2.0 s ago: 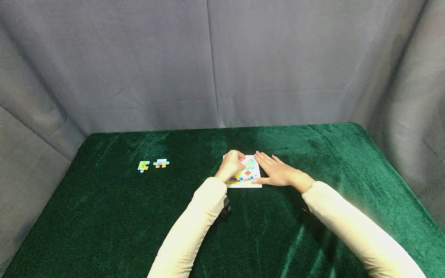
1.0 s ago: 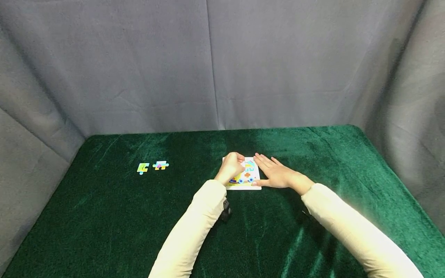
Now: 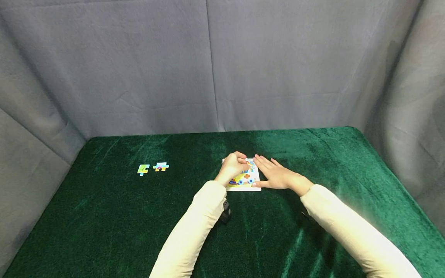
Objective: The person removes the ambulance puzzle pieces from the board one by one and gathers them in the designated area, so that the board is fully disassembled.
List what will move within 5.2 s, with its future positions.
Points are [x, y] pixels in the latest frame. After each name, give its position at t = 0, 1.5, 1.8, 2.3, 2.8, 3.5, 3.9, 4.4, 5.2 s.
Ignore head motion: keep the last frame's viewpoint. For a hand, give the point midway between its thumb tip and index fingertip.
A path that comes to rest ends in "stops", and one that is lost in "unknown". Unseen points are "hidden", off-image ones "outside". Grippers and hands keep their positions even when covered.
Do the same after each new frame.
blue rainbow corner puzzle piece: [250, 165] [248, 160] [243, 157] [236, 156] [229, 155] [224, 157] [226, 158] [224, 158] [196, 158]
left hand: [247, 161] [246, 159] [241, 157] [234, 156] [228, 155] [220, 154] [223, 156] [222, 155] [195, 154]

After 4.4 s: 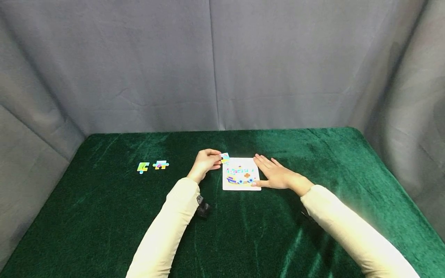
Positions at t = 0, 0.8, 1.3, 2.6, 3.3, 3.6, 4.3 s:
blue rainbow corner puzzle piece: [225, 158] [196, 157] [177, 157] [176, 162] stops
left hand: [222, 154] [195, 152] [178, 153] [178, 159] [178, 159] [183, 155] [219, 161]

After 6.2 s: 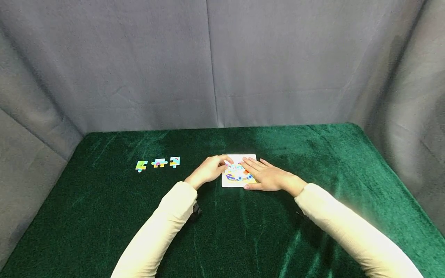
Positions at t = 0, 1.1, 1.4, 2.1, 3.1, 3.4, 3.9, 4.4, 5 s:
ambulance windshield edge puzzle piece: [229, 168] [217, 162] [210, 164] [182, 170] [151, 173] [144, 175] [138, 176] stops
left hand: [231, 164] [216, 158] [208, 160] [183, 165] [154, 167] [146, 169] [139, 172] stops

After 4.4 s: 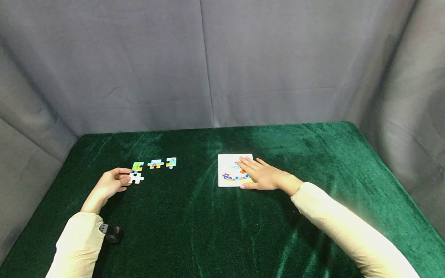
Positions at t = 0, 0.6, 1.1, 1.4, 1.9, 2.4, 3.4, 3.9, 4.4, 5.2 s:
left hand: [137, 173] [139, 174] [138, 174] [137, 174] [144, 162] [187, 157] [234, 164] stops

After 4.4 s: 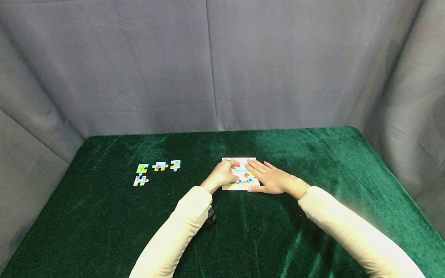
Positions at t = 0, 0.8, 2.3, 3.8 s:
white ambulance window puzzle piece: [240, 172] [240, 171] [240, 168] [218, 170]
left hand: [239, 170] [239, 169] [239, 164] [220, 161]

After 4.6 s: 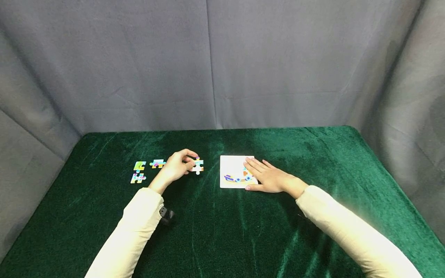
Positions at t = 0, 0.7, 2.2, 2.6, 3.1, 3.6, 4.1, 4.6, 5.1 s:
white ambulance window puzzle piece: hidden [177, 170] [155, 177] stops

